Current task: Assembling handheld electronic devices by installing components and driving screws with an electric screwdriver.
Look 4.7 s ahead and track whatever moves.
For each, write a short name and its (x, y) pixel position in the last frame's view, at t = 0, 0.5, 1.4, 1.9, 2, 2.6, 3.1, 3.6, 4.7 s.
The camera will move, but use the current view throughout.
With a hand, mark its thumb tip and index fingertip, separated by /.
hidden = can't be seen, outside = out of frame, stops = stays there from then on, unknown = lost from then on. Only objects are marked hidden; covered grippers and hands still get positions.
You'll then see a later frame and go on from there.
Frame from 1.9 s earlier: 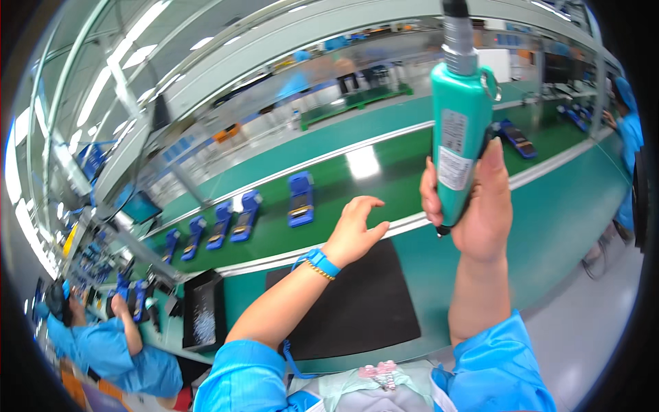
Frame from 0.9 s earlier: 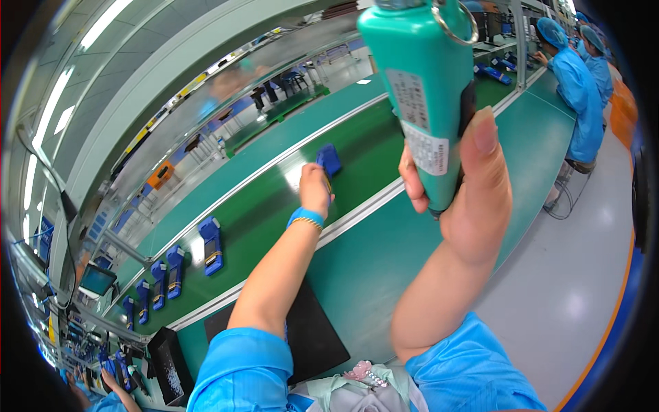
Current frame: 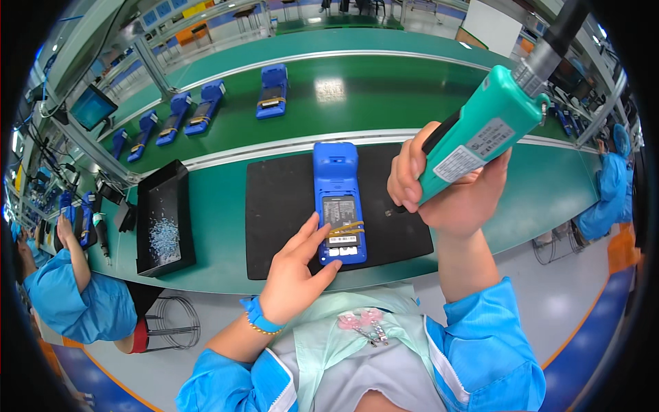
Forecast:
teal electric screwdriver: (479, 134) (446, 138) (457, 165) (458, 162) (459, 164) (463, 135) (452, 173) (463, 191) (433, 194)
blue handheld terminal with rubber band: (339, 203) (340, 195) (358, 202) (363, 201) (363, 201) (371, 194) (355, 196) (345, 203) (348, 206)
left hand: (334, 259)/(324, 220) (354, 273)/(365, 242) (373, 274)/(379, 247) (378, 272)/(385, 243) (377, 272)/(385, 242) (389, 268)/(395, 238) (366, 273)/(378, 245) (367, 286)/(380, 255) (378, 301)/(387, 266)
right hand: (520, 132)/(427, 166) (486, 138)/(395, 175) (451, 169)/(419, 196) (424, 174)/(419, 190) (422, 171)/(417, 193) (497, 142)/(413, 178) (482, 173)/(396, 196) (503, 209)/(405, 214) (491, 189)/(366, 221)

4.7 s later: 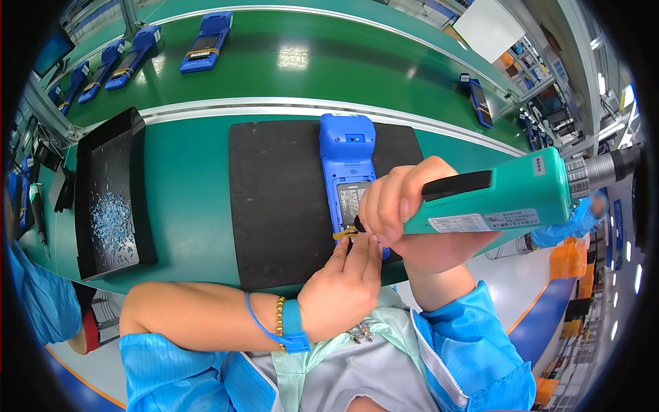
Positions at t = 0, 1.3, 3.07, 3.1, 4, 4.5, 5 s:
teal electric screwdriver: (489, 196) (489, 204) (467, 221) (467, 220) (495, 226) (492, 262) (474, 262)
left hand: (365, 282)/(373, 247) (369, 281)/(376, 249) (371, 290)/(379, 255) (371, 290)/(379, 255) (375, 304)/(379, 271) (368, 312)/(374, 281) (364, 313)/(369, 282)
right hand: (526, 199)/(419, 212) (534, 229)/(421, 219) (494, 233)/(403, 226) (489, 229)/(403, 229) (527, 246)/(441, 230) (506, 264)/(431, 268) (428, 264)/(410, 271)

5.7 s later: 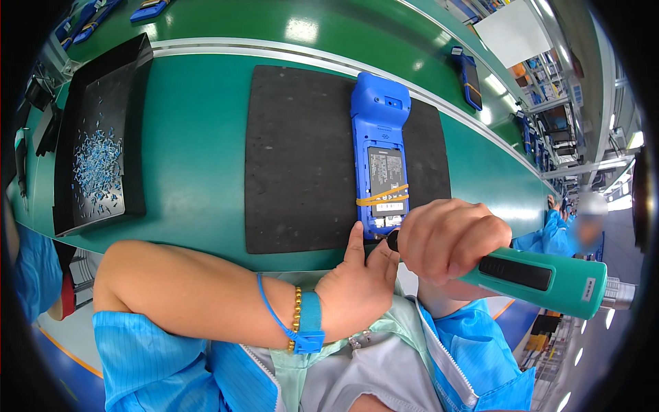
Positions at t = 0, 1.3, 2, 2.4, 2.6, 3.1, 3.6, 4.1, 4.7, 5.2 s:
teal electric screwdriver: (525, 276) (546, 240) (536, 243) (533, 234) (531, 233) (526, 239) (520, 249) (530, 247) (523, 234) (517, 239)
blue handheld terminal with rubber band: (381, 154) (414, 171) (414, 171) (403, 164) (402, 164) (396, 164) stops
left hand: (371, 291)/(389, 255) (217, 197)/(214, 187) (337, 259)/(368, 247) (368, 246)/(391, 229) (367, 247)/(389, 230) (371, 251)/(392, 232) (371, 250)/(393, 235) (369, 248)/(394, 234) (368, 246)/(390, 231) (368, 247)/(389, 231)
right hand: (463, 286)/(456, 268) (560, 247)/(509, 236) (551, 253)/(500, 243) (547, 235)/(492, 237) (545, 232)/(492, 235) (546, 246)/(474, 239) (540, 264)/(462, 250) (551, 257)/(479, 245) (543, 250)/(475, 232) (538, 251)/(468, 237)

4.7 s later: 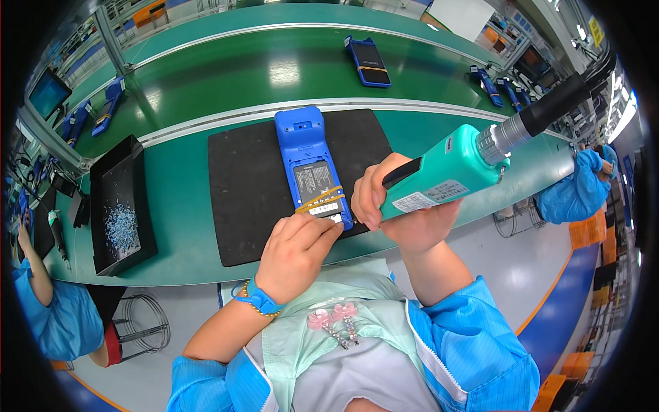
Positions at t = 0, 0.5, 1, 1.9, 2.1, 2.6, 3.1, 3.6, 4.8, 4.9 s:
teal electric screwdriver: (441, 175) (431, 184) (427, 187) (494, 136) (488, 104) (437, 85) (453, 92) (453, 95) (459, 98) (461, 100)
blue handheld terminal with rubber band: (312, 169) (313, 169) (312, 169) (320, 168) (323, 169) (327, 165) (329, 155) (333, 160) (274, 146) (270, 135)
left hand: (325, 246)/(338, 227) (325, 247)/(339, 228) (327, 245)/(340, 227) (329, 244)/(340, 232) (327, 245)/(337, 230) (327, 236)/(331, 222) (325, 240)/(331, 233) (391, 298)/(396, 283) (266, 163)/(253, 154) (241, 131)/(259, 133)
right hand: (482, 181)/(383, 196) (467, 184)/(375, 203) (455, 191)/(368, 212) (531, 158)/(439, 158) (523, 125)/(443, 125) (464, 83)/(414, 96) (479, 91)/(435, 102) (476, 95)/(432, 106) (481, 113)/(433, 97) (486, 114)/(434, 101)

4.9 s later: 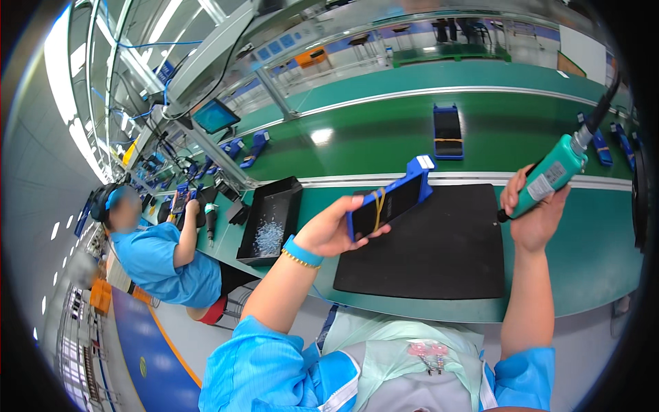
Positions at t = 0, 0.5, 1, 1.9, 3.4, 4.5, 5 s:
teal electric screwdriver: (549, 175) (517, 167) (497, 162) (402, 173) (314, 148) (392, 168) (394, 166)
blue handheld terminal with rubber band: (391, 200) (366, 130) (378, 123) (379, 130) stops
left hand: (358, 196)/(380, 198) (381, 144)/(352, 137) (420, 145)/(396, 120) (432, 202)/(440, 164) (340, 159)/(334, 156) (388, 190)/(365, 155) (392, 188)/(367, 151)
right hand: (573, 191)/(523, 178) (538, 193)/(496, 183) (501, 193)/(496, 171) (479, 222)/(509, 176) (502, 194)/(503, 187) outside (399, 15)/outside

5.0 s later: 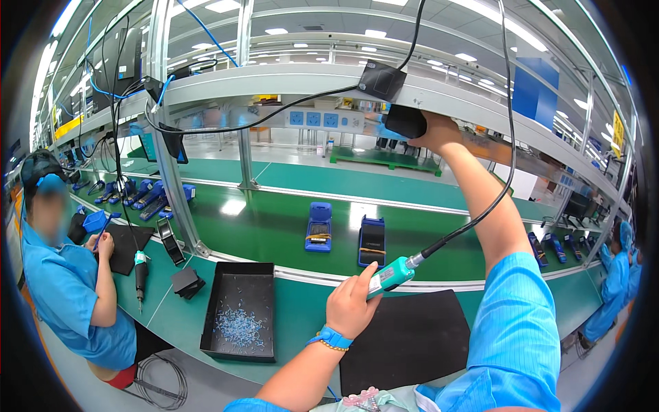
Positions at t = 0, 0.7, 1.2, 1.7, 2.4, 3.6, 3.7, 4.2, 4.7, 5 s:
teal electric screwdriver: (391, 276) (393, 277) (402, 280) (404, 280) (409, 273) (380, 275) (380, 278) (382, 278) (381, 274) (387, 268)
blue handheld terminal with rubber band: (537, 249) (537, 249) (537, 249) (537, 249) (537, 249) (537, 249) (537, 249) (494, 246) (486, 243) (475, 290)
black smartphone: (406, 122) (404, 117) (404, 107) (396, 107) hidden hidden hidden hidden hidden hidden
left hand: (378, 293)/(376, 261) (379, 292)/(377, 264) (382, 297)/(382, 265) (380, 298)/(380, 265) (386, 294)/(382, 257) (374, 289)/(373, 259) (375, 288)/(375, 260) (374, 290)/(377, 260) (378, 286)/(371, 260) (383, 281)/(375, 256)
right hand: (413, 142)/(419, 107) (409, 138)/(419, 112) (401, 119)/(414, 99) (394, 111)/(411, 94) (450, 213)/(449, 192) (503, 317)/(506, 310) (505, 318)/(508, 312) (488, 268)/(505, 257) (485, 254)/(494, 258) (494, 293)/(465, 303)

